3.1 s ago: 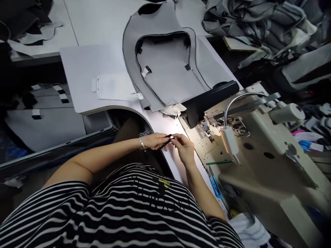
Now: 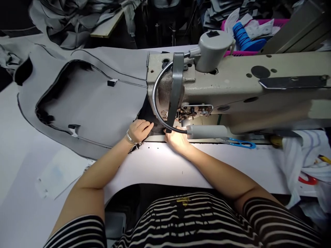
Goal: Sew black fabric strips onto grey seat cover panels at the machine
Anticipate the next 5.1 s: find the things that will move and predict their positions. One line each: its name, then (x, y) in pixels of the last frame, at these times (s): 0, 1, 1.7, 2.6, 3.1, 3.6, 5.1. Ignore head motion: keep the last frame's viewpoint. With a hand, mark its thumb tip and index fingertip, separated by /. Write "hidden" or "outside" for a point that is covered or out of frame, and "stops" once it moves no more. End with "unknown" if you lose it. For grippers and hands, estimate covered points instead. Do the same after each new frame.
grey seat cover panel with black end: (85, 100) (90, 104) (89, 106) (88, 108) (88, 103) (87, 102) (56, 199)
black fabric strip: hidden (165, 127) (165, 129) (165, 128) (164, 124) (165, 123) (98, 87)
left hand: (151, 126)/(153, 127) (164, 127)/(163, 126) (162, 132)/(164, 132) (163, 134)/(164, 134) (161, 127)/(160, 131) (161, 123)/(161, 125) (99, 246)/(105, 241)

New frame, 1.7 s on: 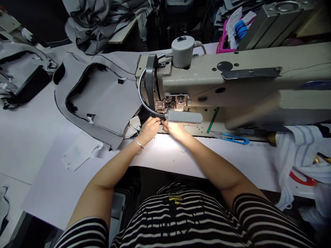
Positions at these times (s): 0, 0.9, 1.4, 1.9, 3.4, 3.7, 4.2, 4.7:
grey seat cover panel with black end: (101, 98) (100, 99) (99, 96) (98, 95) (61, 175) (44, 209) (43, 206) (55, 178)
black fabric strip: (162, 121) (163, 120) (162, 117) (163, 116) (107, 82) (83, 98) (88, 97) hidden
left hand: (159, 123)/(161, 124) (159, 124)/(160, 125) (158, 119)/(158, 123) (159, 116)/(159, 118) (100, 203)/(105, 201) (120, 200)/(122, 186) (117, 154)/(109, 158) (82, 126)/(78, 132)

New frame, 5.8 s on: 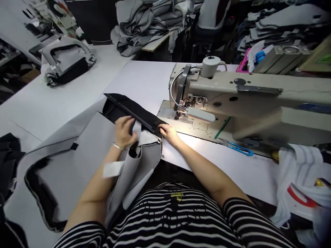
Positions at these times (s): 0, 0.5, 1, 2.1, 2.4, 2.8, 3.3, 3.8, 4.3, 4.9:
grey seat cover panel with black end: (83, 165) (96, 149) (99, 141) (101, 157) (105, 147) (103, 154) (99, 157) (107, 166) (106, 150) (101, 154)
left hand: (133, 130)/(134, 122) (163, 113)/(161, 112) (170, 102)/(169, 101) (151, 130)/(151, 129) (162, 136)/(157, 137) (141, 133)/(134, 135) (134, 130)/(136, 134) (150, 128)/(143, 133) (156, 128)/(157, 123) (150, 119)/(144, 120)
right hand: (160, 129)/(156, 128) (167, 121)/(165, 120) (163, 129)/(160, 121) stops

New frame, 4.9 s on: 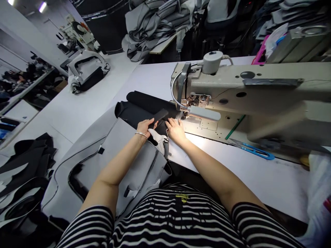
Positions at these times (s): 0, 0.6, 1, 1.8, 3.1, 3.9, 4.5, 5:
grey seat cover panel with black end: (111, 152) (108, 153) (108, 153) (107, 153) (115, 138) (115, 139) (120, 145) (121, 148)
left hand: (155, 119)/(150, 120) (142, 116)/(140, 118) (145, 115)/(138, 119) (143, 116)/(144, 115) (171, 112)/(172, 116) (172, 112)/(176, 115) (180, 117)/(182, 119) (181, 117)/(180, 121)
right hand: (168, 128)/(165, 121) (169, 128)/(165, 121) (168, 128)/(165, 121) (170, 127)/(166, 121) (164, 131)/(163, 129) (163, 130)/(162, 128) (173, 136)/(172, 138) (173, 138)/(172, 139)

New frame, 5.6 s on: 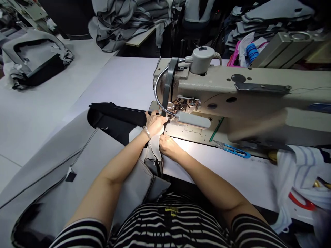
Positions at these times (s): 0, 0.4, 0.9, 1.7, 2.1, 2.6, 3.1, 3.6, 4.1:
grey seat cover panel with black end: (92, 165) (94, 164) (95, 164) (93, 167) (93, 167) (95, 165) (94, 164) (100, 164) (101, 164)
left hand: (165, 119)/(166, 122) (167, 119)/(168, 120) (167, 119)/(168, 121) (167, 120)/(167, 122) (167, 122)/(167, 125) (167, 124)/(167, 128) (169, 133)/(167, 130) (159, 136)/(162, 135) (162, 133)/(164, 135)

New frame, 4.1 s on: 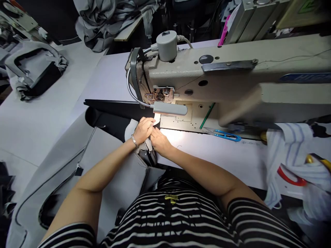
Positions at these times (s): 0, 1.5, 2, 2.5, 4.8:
grey seat cover panel with black end: (96, 157) (97, 152) (100, 151) (102, 148) (77, 144)
right hand: (151, 139)/(147, 132) (156, 132)/(151, 134) (155, 132)/(151, 133) (155, 130)/(156, 134) (155, 131)/(159, 128)

